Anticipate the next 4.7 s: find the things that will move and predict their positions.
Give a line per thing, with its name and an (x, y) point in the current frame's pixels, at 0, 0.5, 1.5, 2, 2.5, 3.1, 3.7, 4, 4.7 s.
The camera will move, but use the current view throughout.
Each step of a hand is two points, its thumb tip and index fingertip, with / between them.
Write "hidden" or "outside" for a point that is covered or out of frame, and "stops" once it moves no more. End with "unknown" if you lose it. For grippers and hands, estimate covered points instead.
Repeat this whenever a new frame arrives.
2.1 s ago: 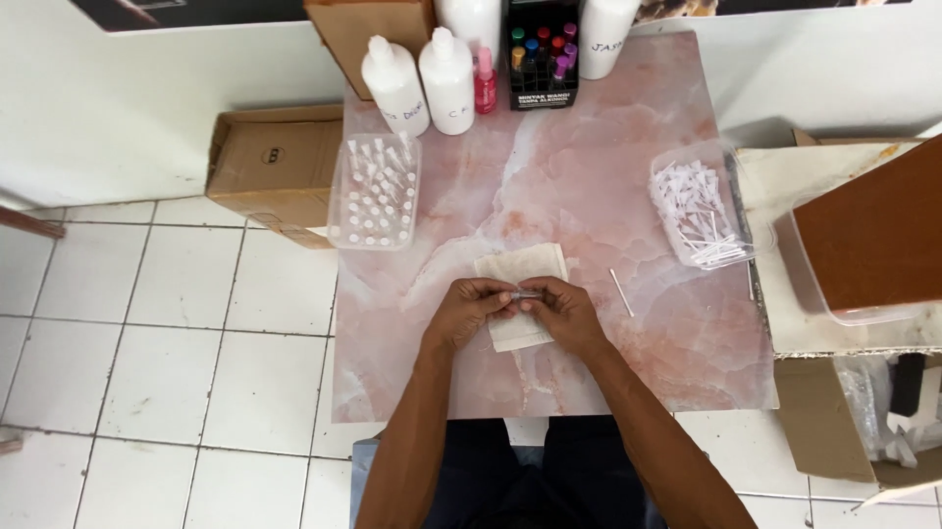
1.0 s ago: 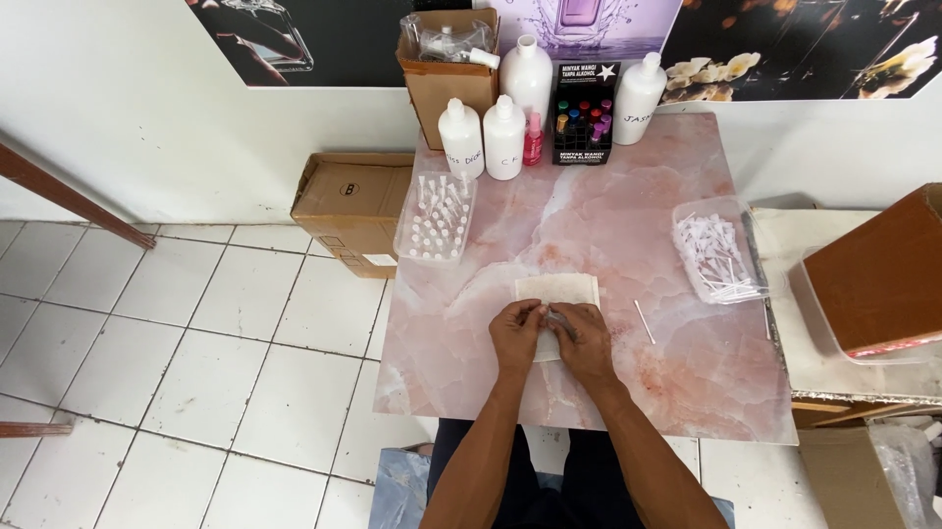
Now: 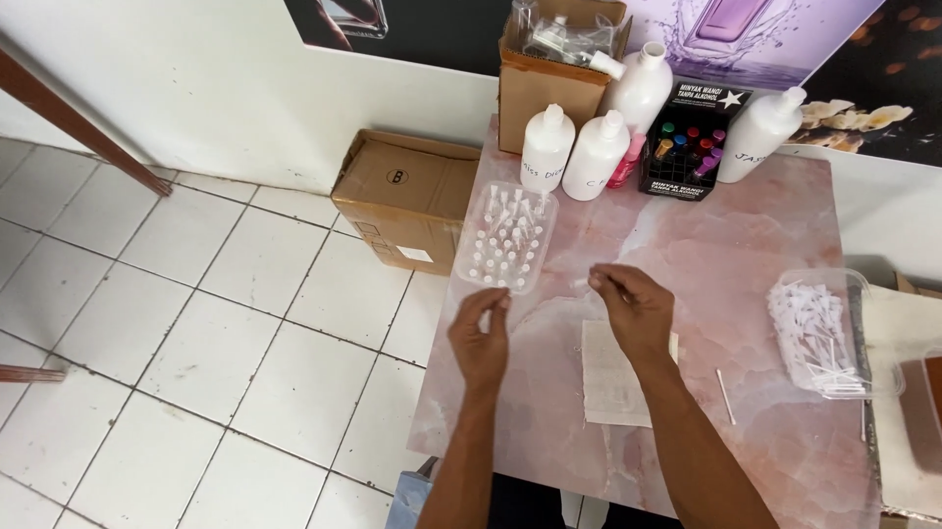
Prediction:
small white spray pump with clear tube: (584, 281) (512, 210) hidden hidden hidden hidden hidden hidden hidden
left hand: (505, 298)/(505, 290) (460, 241)/(456, 231) (484, 248)/(484, 240) (607, 353)/(618, 349) (683, 392)/(691, 381) outside outside outside outside
right hand: (594, 276)/(595, 267) (513, 212)/(516, 198) (502, 217)/(499, 211) (616, 354)/(612, 344) (729, 407)/(721, 388) outside outside outside outside

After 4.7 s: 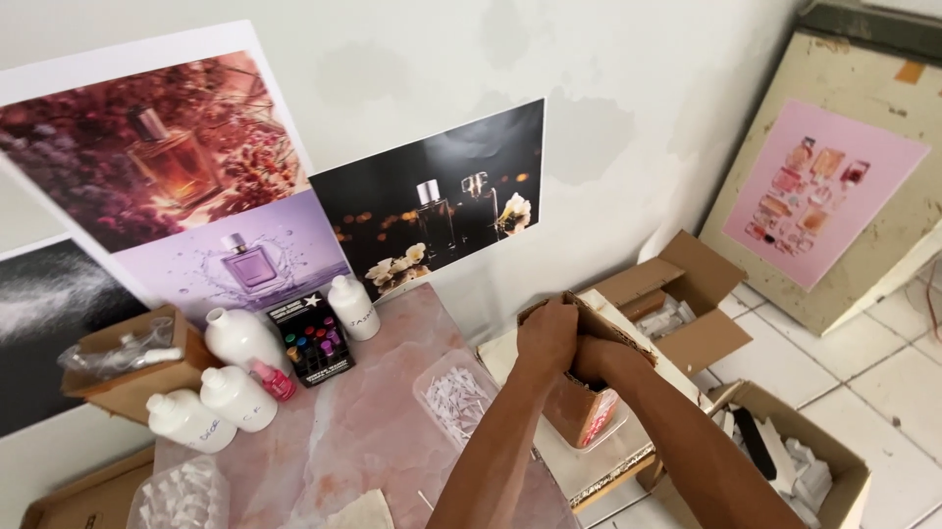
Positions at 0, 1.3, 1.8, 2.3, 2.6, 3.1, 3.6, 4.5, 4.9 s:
cream wiping cloth: (361, 514) (361, 514) (361, 514) outside outside outside outside outside outside
left hand: (563, 326)/(566, 331) outside outside outside outside outside outside outside outside
right hand: (571, 379)/(575, 375) outside outside outside outside outside/(383, 518) outside outside outside

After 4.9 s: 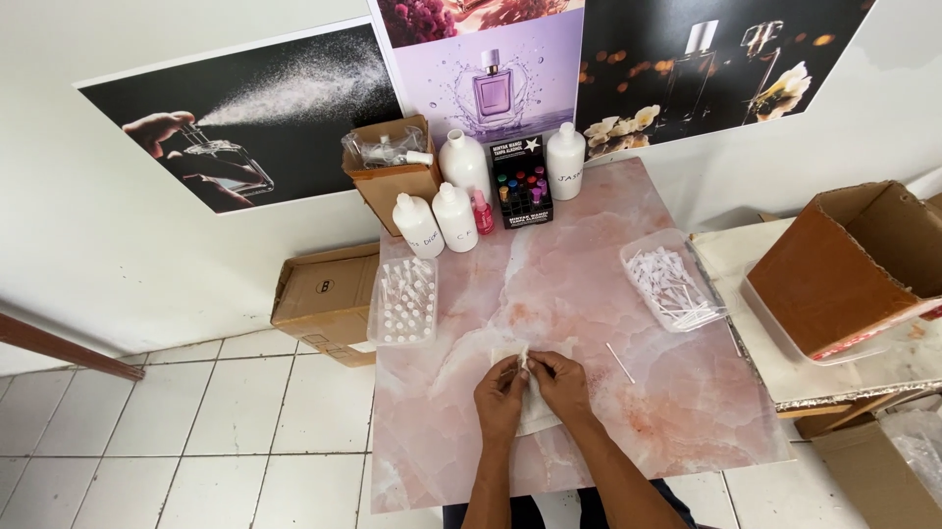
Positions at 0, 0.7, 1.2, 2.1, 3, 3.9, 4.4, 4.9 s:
cream wiping cloth: (528, 381) (536, 387) (556, 384) (529, 370) (505, 375) (517, 396) (511, 381) (519, 387)
left hand: (526, 373)/(521, 355) (526, 367)/(525, 352) (539, 364)/(536, 349) (540, 378)/(540, 365) (519, 372)/(522, 367) (526, 372)/(530, 384) (528, 375)/(526, 360) (538, 381)/(528, 364)
right hand: (531, 363)/(525, 352) (526, 366)/(523, 354) (543, 362)/(541, 352) (543, 364)/(536, 361) (533, 375)/(525, 358) (538, 375)/(531, 360) (538, 381)/(532, 356) (561, 364)/(541, 357)

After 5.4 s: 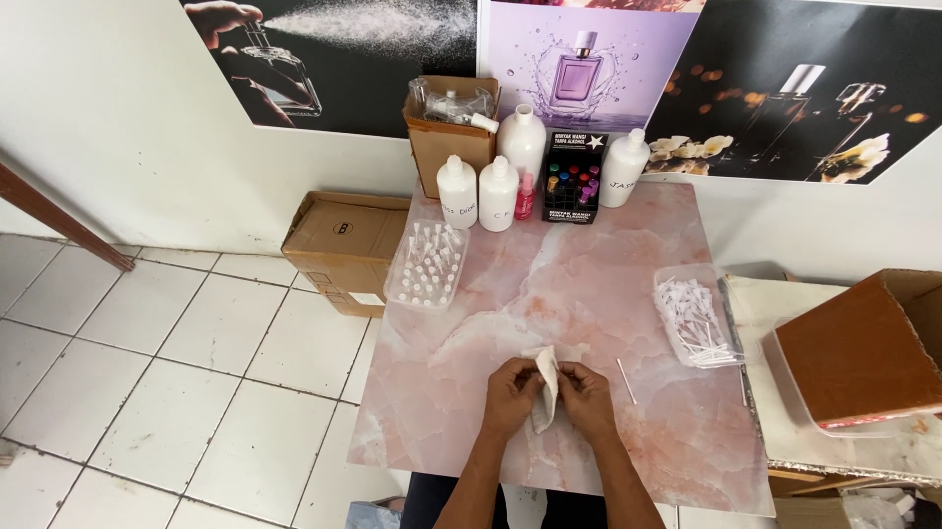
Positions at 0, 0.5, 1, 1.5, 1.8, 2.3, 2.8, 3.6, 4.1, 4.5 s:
left hand: (542, 377)/(545, 365) (551, 377)/(546, 375) (540, 369)/(537, 361) (535, 371)/(542, 356) (524, 378)/(533, 356) (541, 365)/(543, 386) (544, 365)/(546, 367) (544, 369)/(549, 370) (537, 364)/(528, 355) (553, 375)/(551, 371)

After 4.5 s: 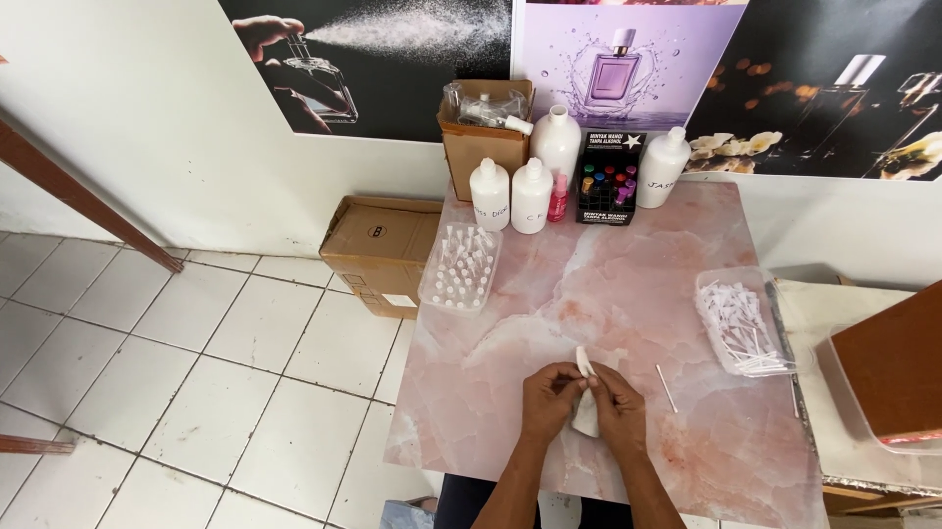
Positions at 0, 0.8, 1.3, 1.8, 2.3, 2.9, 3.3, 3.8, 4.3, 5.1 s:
cream wiping cloth: (586, 392) (572, 394) (576, 398) (593, 382) (603, 353) (585, 358) (573, 365) (575, 369) (567, 387) (558, 376)
left hand: (587, 380)/(585, 376) (570, 374)/(578, 366) (553, 369)/(559, 358) (556, 364)/(563, 352) (561, 368)/(558, 363) (556, 365)/(559, 361) (553, 363)/(560, 362) (552, 367)/(559, 366) (555, 378)/(564, 365) (557, 374)/(558, 364)
right hand: (592, 379)/(588, 363) (581, 386)/(589, 356) (607, 379)/(592, 377) (634, 385)/(644, 379) (584, 376)/(569, 376) (593, 365)/(588, 360) (574, 377)/(577, 361) (578, 370)/(566, 358) (563, 341)/(552, 326) (585, 382)/(569, 374)

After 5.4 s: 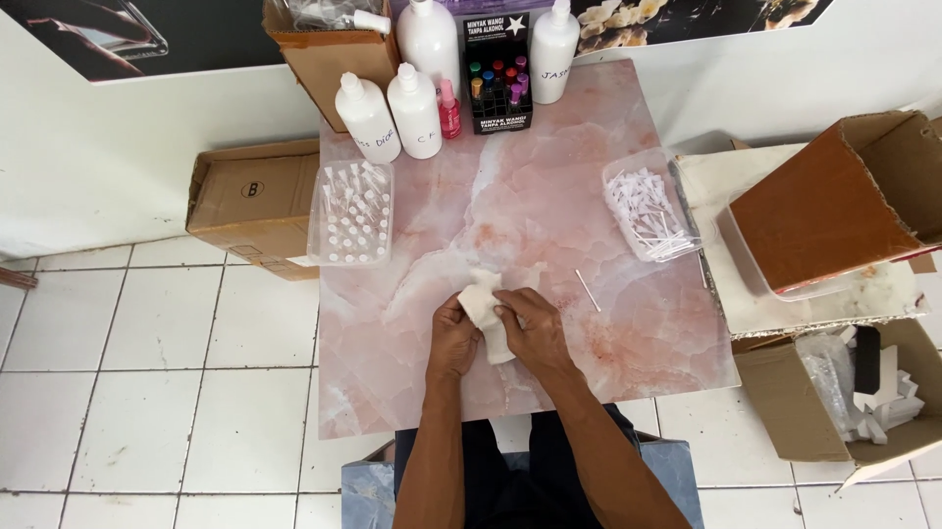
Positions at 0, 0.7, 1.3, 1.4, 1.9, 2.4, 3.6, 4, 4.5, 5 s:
cream wiping cloth: (487, 313) (501, 318) (507, 316) (502, 314) (489, 315) (498, 313) (495, 307) (497, 307) (508, 319) (512, 325)
left hand: (489, 306)/(482, 288) (506, 306)/(498, 302) (509, 308)/(499, 301) (511, 310)/(497, 291) (507, 305)/(500, 293) (490, 318)/(502, 318) (508, 305)/(507, 297) (510, 303)/(507, 305) (497, 306)/(502, 298) (505, 304)/(509, 301)
right hand: (498, 304)/(493, 292) (504, 289)/(502, 290) (508, 288)/(510, 286) (501, 290)/(500, 289) (503, 318)/(498, 296) (508, 314)/(502, 299) (513, 315)/(510, 303) (513, 317)/(504, 310) (516, 310)/(512, 297) (514, 320)/(518, 310)

